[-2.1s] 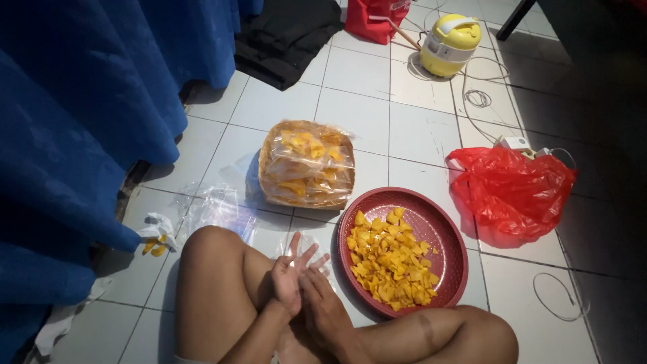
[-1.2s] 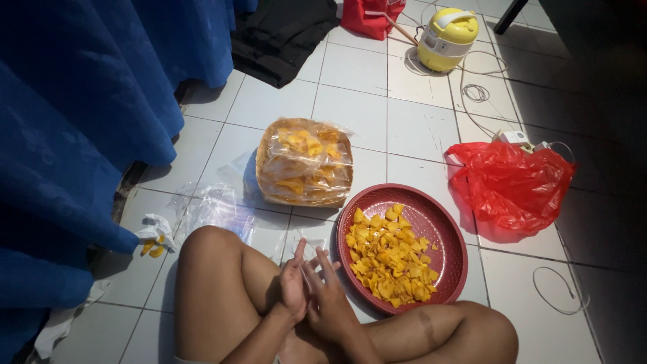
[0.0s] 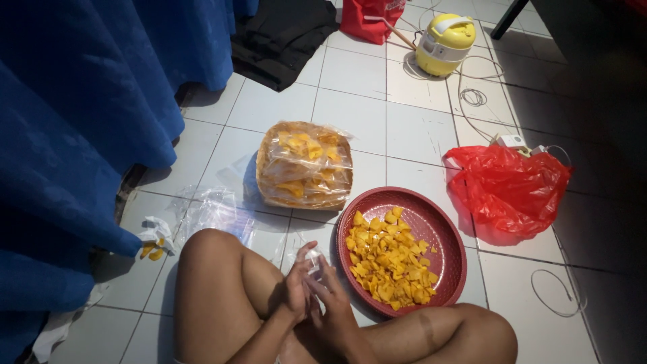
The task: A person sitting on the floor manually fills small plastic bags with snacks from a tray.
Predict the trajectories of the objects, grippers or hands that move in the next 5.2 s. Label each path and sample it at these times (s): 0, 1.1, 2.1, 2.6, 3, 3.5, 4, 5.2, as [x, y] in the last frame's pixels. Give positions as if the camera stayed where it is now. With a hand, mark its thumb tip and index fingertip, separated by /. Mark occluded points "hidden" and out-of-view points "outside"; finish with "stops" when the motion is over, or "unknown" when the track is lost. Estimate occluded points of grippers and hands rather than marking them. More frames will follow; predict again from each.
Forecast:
small clear plastic bag: [311, 271] [332, 293] [339, 300] [338, 299] [337, 294] [333, 296] [335, 295] [341, 297]
left hand: [308, 260]/[315, 244] [307, 266]/[328, 265] [314, 269]/[339, 267] [314, 268]/[338, 266] [309, 270]/[335, 266] [306, 269]/[335, 265] [308, 269]/[336, 266] [315, 270]/[345, 266]
right hand: [313, 296]/[304, 277] [389, 295]/[398, 287] [393, 268]/[393, 268] [402, 255]/[403, 260] [402, 280]/[406, 275] [393, 261]/[394, 259] [378, 252]/[385, 247] [372, 281]/[376, 274]

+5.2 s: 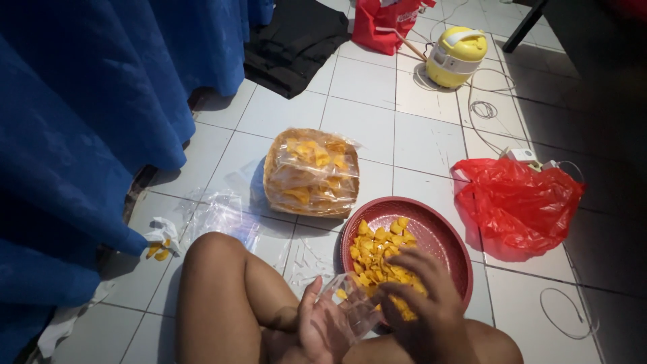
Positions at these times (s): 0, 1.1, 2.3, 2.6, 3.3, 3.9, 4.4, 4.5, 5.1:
small clear plastic bag: [345, 308] [338, 306] [335, 304] stops
left hand: [320, 280]/[350, 277] [314, 278]/[343, 277] [309, 278]/[333, 275] [310, 278]/[337, 273] [309, 280]/[339, 277] stops

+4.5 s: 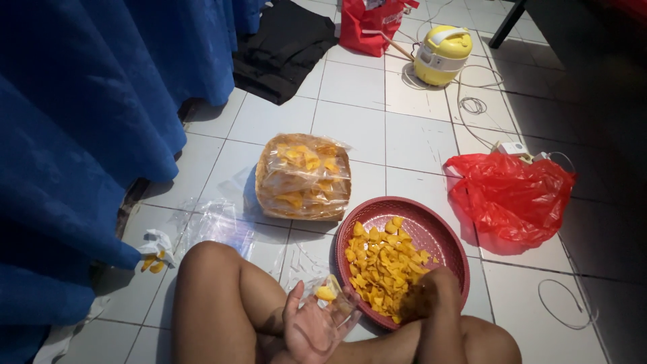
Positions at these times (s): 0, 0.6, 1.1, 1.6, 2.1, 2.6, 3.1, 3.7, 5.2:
yellow chip: hidden hidden [413, 257] [326, 292] [328, 292] [327, 293] [331, 295] [327, 295] [324, 292]
left hand: [302, 283]/[332, 283] [303, 283]/[332, 283] [305, 286]/[331, 284] [305, 286]/[337, 280] [307, 287]/[335, 282] [306, 287]/[334, 282] [311, 288]/[343, 280] [307, 287]/[344, 289] [304, 286]/[344, 287]
right hand: [419, 285]/[430, 286] [423, 268]/[427, 261] [421, 261]/[418, 254] [386, 275]/[383, 275] [417, 283]/[425, 283] [411, 271]/[413, 269] [355, 313]/[355, 298] [405, 270]/[401, 259] [388, 279]/[395, 284]

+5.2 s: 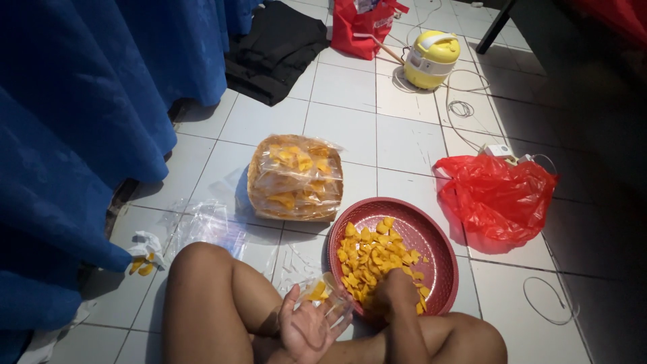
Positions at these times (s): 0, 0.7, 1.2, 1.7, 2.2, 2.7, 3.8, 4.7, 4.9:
small clear plastic bag: [322, 304] [324, 305] [322, 306] [321, 306] [322, 305] [325, 304] [347, 298] [372, 261] [383, 255]
yellow chip: hidden hidden hidden hidden hidden [395, 260] [347, 312] hidden hidden
left hand: [297, 286]/[337, 286] [299, 287]/[330, 278] [297, 288]/[323, 282] [296, 287]/[323, 282] [297, 286]/[326, 283] [300, 287]/[330, 279] [314, 314]/[333, 289] [350, 273]/[335, 263] [345, 269]/[337, 268]
right hand: [380, 278]/[386, 283] [375, 295]/[369, 287] [402, 262]/[401, 256] [372, 267]/[384, 265] [380, 281]/[399, 277] [393, 274]/[388, 265] [380, 306]/[404, 265] [397, 255]/[384, 239] [409, 255]/[400, 258]

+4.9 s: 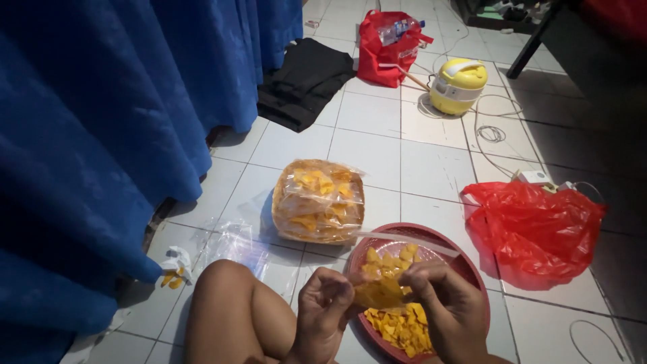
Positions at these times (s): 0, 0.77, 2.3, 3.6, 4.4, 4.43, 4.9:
small clear plastic bag: [389, 275] [397, 262] [411, 270] [382, 254] [408, 265] [405, 262] [399, 251]
left hand: [351, 287]/[344, 286] [388, 317]/[398, 284] [398, 300]/[391, 276] [371, 274]/[364, 271] [391, 300]/[376, 260] [391, 296]/[379, 267] [382, 282]/[374, 282]
right hand: [415, 276]/[407, 278] [389, 316]/[410, 261] [411, 291]/[412, 269] [396, 293]/[430, 267] [412, 285]/[413, 267] [409, 285]/[407, 267] [384, 291]/[408, 292]

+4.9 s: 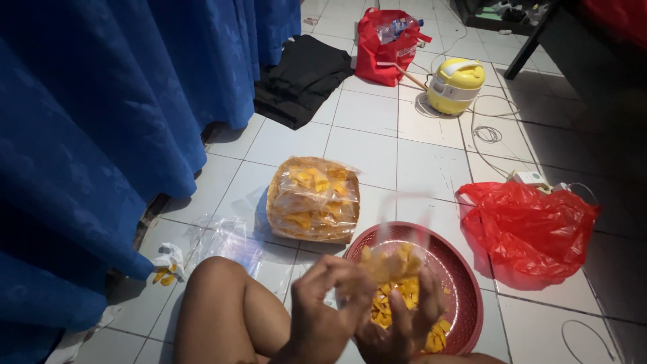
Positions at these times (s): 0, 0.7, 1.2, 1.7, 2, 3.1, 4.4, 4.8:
small clear plastic bag: [393, 254] [394, 266] [388, 268] [400, 273] [386, 265] [390, 311] [373, 309] [359, 308]
left hand: [376, 285]/[367, 285] [379, 295]/[370, 277] [399, 318]/[388, 284] [386, 290]/[380, 271] [363, 277]/[360, 284] [356, 279]/[363, 277] [358, 305]/[372, 300] [334, 293]/[341, 288]
right hand: [378, 294]/[402, 296] [400, 300]/[401, 275] [388, 309]/[405, 294] [401, 285]/[400, 274] [405, 289]/[417, 259] [431, 346]/[458, 338] [379, 303]/[376, 298] [398, 287]/[394, 289]

